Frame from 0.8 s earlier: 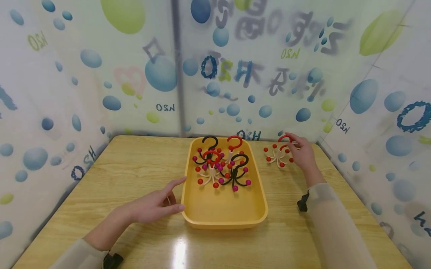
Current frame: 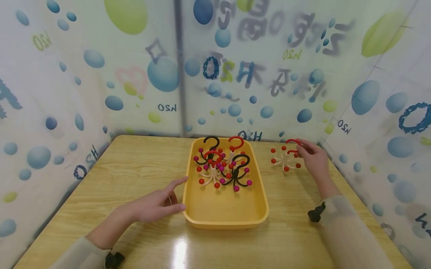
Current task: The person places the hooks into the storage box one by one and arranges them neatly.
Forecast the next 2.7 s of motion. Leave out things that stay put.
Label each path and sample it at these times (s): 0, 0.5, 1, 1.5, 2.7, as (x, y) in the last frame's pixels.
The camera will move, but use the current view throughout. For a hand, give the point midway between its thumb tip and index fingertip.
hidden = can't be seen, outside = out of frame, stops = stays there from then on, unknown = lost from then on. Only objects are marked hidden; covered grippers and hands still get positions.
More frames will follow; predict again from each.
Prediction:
cream multi-prong hanger with red hook: (286, 156) (294, 165) (280, 174) (248, 188) (226, 194)
right hand: (294, 143) (304, 149) (293, 156) (256, 168) (230, 180)

